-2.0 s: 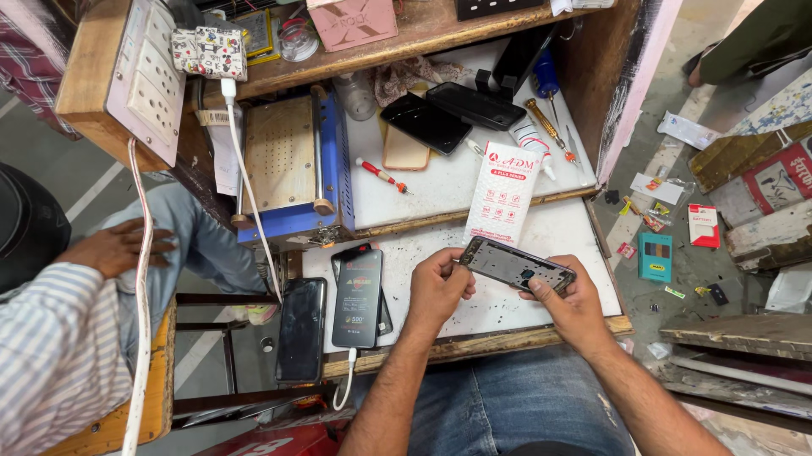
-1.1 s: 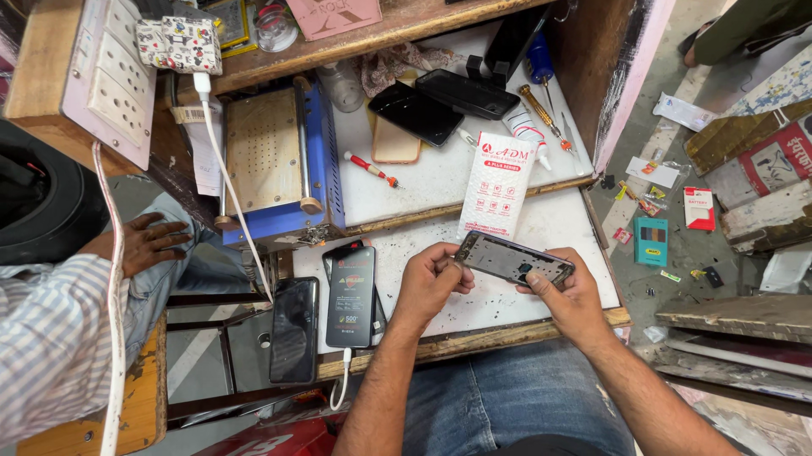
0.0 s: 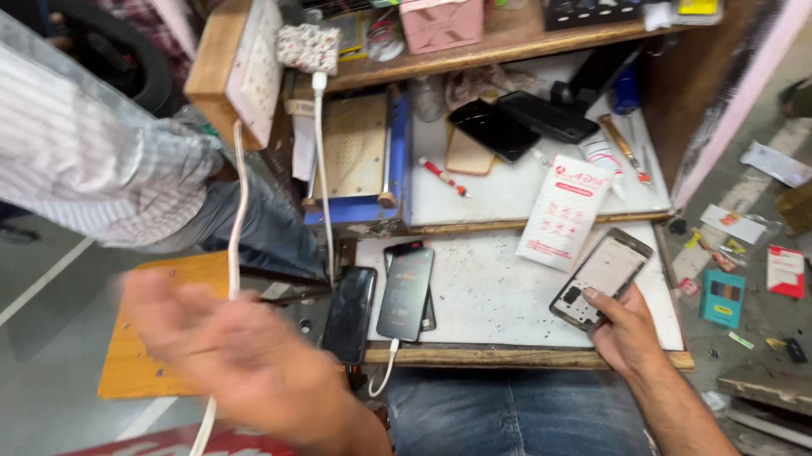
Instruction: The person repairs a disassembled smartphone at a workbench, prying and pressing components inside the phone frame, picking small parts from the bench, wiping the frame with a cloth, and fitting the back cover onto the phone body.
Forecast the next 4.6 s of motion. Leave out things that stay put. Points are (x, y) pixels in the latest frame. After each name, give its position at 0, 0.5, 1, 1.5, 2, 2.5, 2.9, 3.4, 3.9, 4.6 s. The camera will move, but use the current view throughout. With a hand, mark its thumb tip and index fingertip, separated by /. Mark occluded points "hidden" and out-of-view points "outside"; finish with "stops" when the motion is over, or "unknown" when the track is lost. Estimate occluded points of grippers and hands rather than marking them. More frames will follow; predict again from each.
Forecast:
disassembled phone frame: (601, 279) (579, 273) (522, 269) (530, 270) (541, 257) (535, 264) (536, 261) (528, 285) (521, 306) (520, 310)
left hand: (257, 327)/(249, 312) (100, 313)/(77, 298) (489, 251)/(486, 240) (516, 240)/(514, 231) (534, 249)/(535, 241) (519, 244)/(517, 237) (537, 257)/(538, 249) (513, 248)/(514, 239) (506, 266)/(501, 261) (507, 269)/(494, 264)
right hand: (585, 295)/(588, 263) (581, 274)/(573, 262) (528, 267)/(521, 257) (526, 274)/(523, 257) (529, 275)/(528, 259) (527, 278)/(524, 260) (527, 275)/(523, 265) (528, 278)/(528, 256) (516, 288)/(510, 266) (511, 292)/(504, 271)

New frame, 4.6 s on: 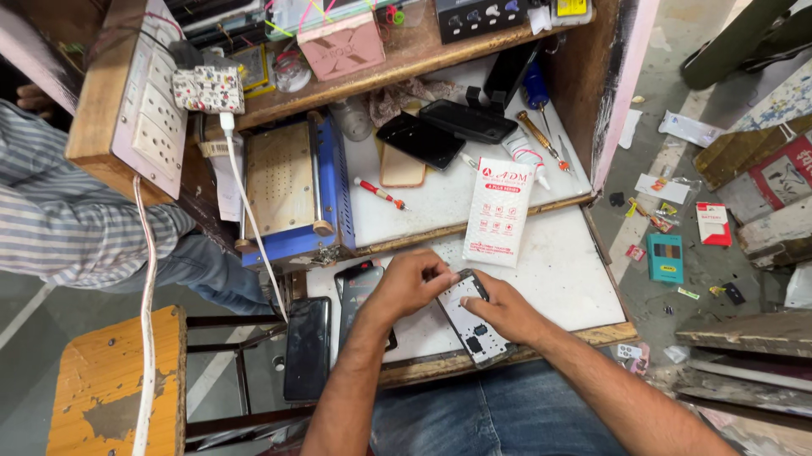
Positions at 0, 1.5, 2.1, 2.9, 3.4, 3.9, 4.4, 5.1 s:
left hand: (455, 279)/(443, 276) (443, 287)/(449, 275) (448, 286)/(447, 274) (457, 285)/(444, 286) (463, 279)/(448, 279) (479, 273)/(446, 282) (467, 280)/(445, 287) (469, 274)/(442, 287)

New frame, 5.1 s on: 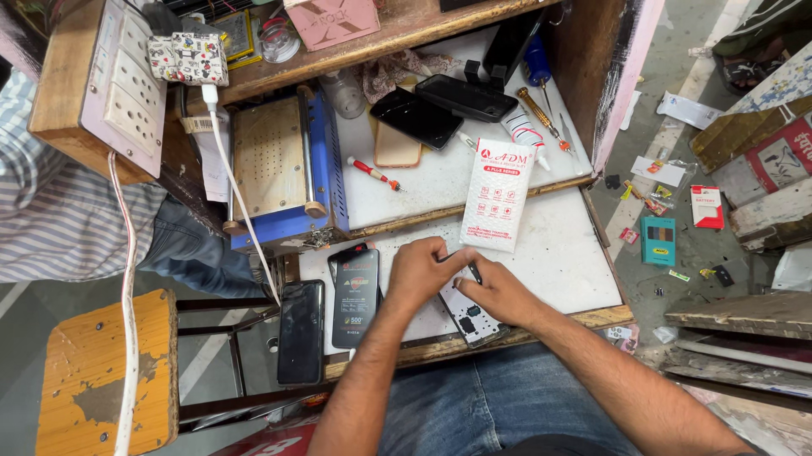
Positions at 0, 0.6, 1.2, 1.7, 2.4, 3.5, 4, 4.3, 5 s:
disassembled phone frame: (471, 304) (471, 301) (472, 298) (469, 293) (477, 284) (527, 258) (485, 279) (486, 293) (483, 306)
left hand: (468, 255)/(441, 269) (465, 255)/(461, 249) (456, 249)/(451, 248) (441, 268)/(430, 254) (435, 245)/(433, 247) (433, 240)/(436, 231) (429, 292)/(425, 284) (420, 292)/(421, 286) (440, 273)/(437, 268)
right hand: (457, 281)/(458, 254) (459, 282)/(454, 247) (461, 280)/(454, 251) (465, 276)/(461, 252) (475, 267)/(473, 246) (538, 261)/(548, 246) (512, 281)/(504, 259) (515, 290)/(498, 271) (498, 320)/(491, 295)

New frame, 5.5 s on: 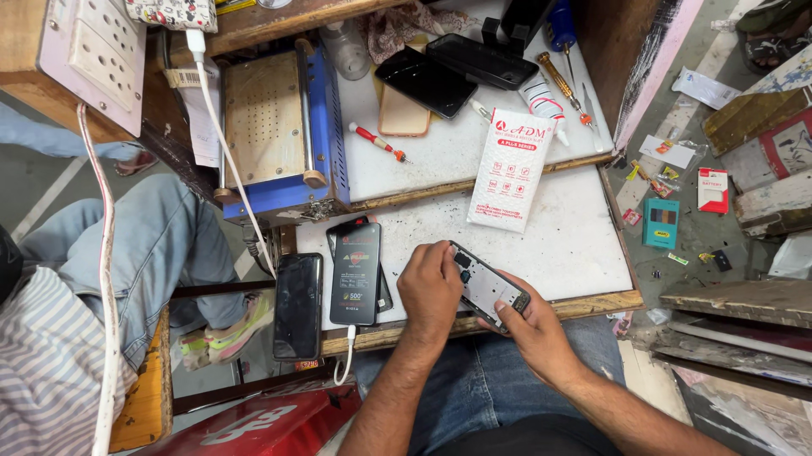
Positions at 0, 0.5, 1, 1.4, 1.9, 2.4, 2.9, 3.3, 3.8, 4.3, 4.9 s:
disassembled phone frame: (487, 288) (487, 287) (484, 276) (464, 252) (469, 264) (460, 255) (474, 246) (457, 258) (466, 262) (471, 260) (469, 251)
white ADM packet with red print: (510, 171) (510, 171) (510, 171) (510, 171) (510, 171) (510, 171) (510, 171) (509, 174) (466, 116) (414, 107) (414, 107)
left hand: (449, 250)/(448, 246) (450, 250)/(448, 246) (444, 242)/(441, 240) (506, 269)/(504, 264) (427, 234)/(427, 235) (504, 274)/(504, 268) (445, 277)/(450, 285) (443, 262)/(448, 270) (453, 269)/(456, 277) (453, 267)/(452, 266) (447, 231)/(447, 222)
right hand: (501, 302)/(495, 277) (500, 302)/(496, 276) (498, 289)/(490, 264) (495, 275)/(486, 243) (483, 282)/(477, 249) (494, 284)/(482, 242) (504, 252)/(495, 229) (522, 232)/(524, 217) (494, 140)/(505, 101) (467, 240)/(456, 224) (468, 251)/(472, 235)

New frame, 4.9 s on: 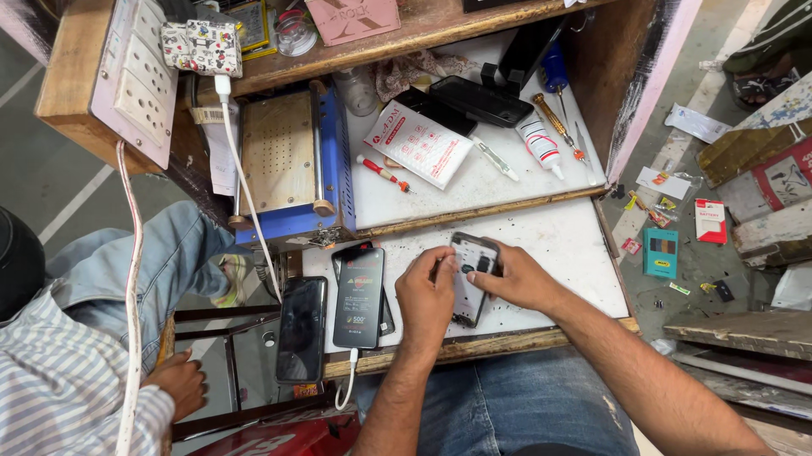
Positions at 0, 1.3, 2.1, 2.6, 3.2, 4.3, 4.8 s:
disassembled phone frame: (471, 279) (471, 264) (473, 253) (474, 252) (474, 250) (475, 280) (465, 280)
left hand: (449, 259)/(449, 251) (451, 238)/(451, 235) (475, 251)/(478, 243) (473, 248)/(471, 243) (478, 252)/(479, 245) (426, 282)/(420, 282) (434, 286)/(430, 291)
right hand: (470, 279)/(473, 264) (474, 285)/(476, 267) (473, 281)/(476, 264) (470, 281)/(475, 268) (475, 282)/(475, 269) (479, 271)/(475, 257) (485, 255)/(466, 247)

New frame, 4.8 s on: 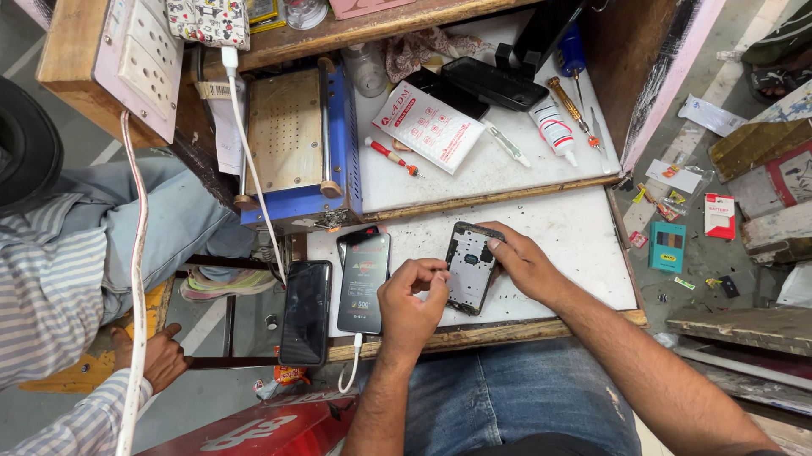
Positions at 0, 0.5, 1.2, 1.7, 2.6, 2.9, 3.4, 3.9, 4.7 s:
left hand: (440, 272)/(436, 277) (448, 243)/(445, 236) (449, 237)/(447, 231) (452, 233)/(449, 228) (445, 237)/(449, 228) (456, 235)/(453, 227) (441, 231)/(439, 226) (452, 232)/(448, 226) (452, 234)/(449, 225)
right hand: (492, 243)/(472, 234) (475, 273)/(467, 229) stops

